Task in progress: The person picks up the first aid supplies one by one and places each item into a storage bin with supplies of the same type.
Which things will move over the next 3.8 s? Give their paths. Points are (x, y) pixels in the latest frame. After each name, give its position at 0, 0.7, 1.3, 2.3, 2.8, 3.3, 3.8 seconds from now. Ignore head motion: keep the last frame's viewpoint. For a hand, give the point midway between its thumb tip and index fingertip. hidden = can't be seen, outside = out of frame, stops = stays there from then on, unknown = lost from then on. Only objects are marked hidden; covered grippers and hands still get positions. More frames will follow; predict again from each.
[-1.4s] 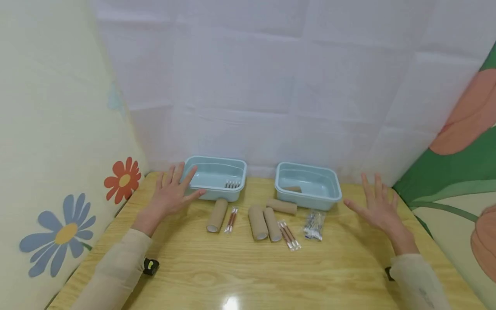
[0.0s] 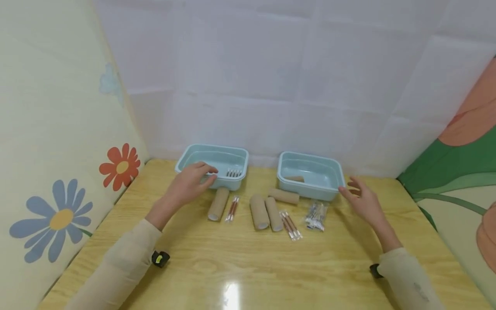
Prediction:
brown cardboard tube: (219, 204) (219, 204) (218, 204) (223, 198) (234, 195) (248, 175) (263, 167)
left hand: (202, 175) (204, 188) (208, 192) (214, 186) (225, 182) (238, 165) (251, 158)

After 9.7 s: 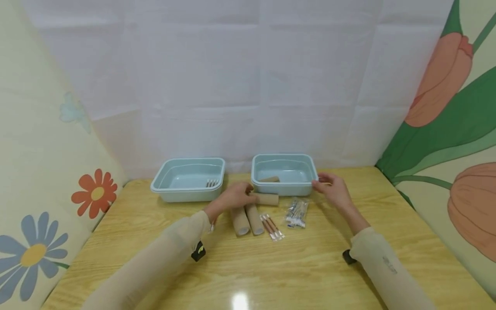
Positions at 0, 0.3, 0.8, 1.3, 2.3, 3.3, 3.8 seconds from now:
brown cardboard tube: (264, 199) (264, 199) (264, 200) (265, 200) (274, 199) (278, 181) (283, 177)
left hand: (240, 193) (241, 195) (241, 195) (241, 196) (248, 194) (254, 177) (259, 174)

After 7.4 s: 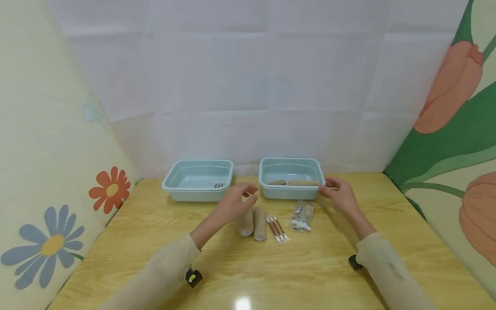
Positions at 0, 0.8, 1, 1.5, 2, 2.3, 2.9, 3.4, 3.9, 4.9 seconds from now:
wide brown cardboard tube: (246, 221) (246, 221) (246, 221) (246, 221) (247, 219) (247, 219) (244, 215) (244, 206) (250, 185) (275, 168)

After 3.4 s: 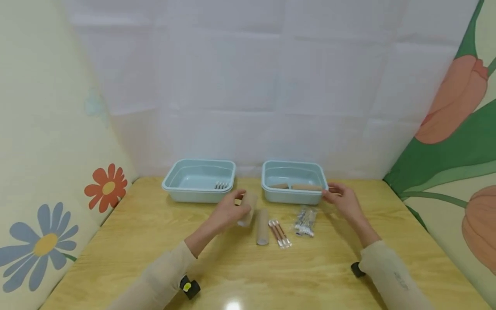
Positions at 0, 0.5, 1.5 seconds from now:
wide brown cardboard tube: (247, 209) (254, 187) (279, 171)
left hand: (232, 197) (240, 179) (263, 168)

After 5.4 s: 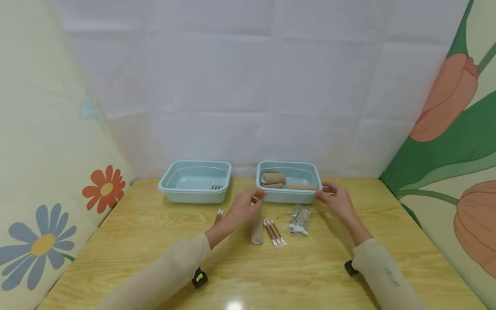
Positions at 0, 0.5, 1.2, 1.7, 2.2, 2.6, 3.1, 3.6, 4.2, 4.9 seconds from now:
narrow brown cardboard tube: (257, 227) (257, 227) (257, 227) (257, 227) (257, 227) (256, 226) (255, 224) (254, 219) (256, 209) (260, 194)
left hand: (247, 197) (244, 205) (241, 213) (244, 216) (244, 217) (243, 216) (242, 214) (241, 209) (243, 200) (247, 187)

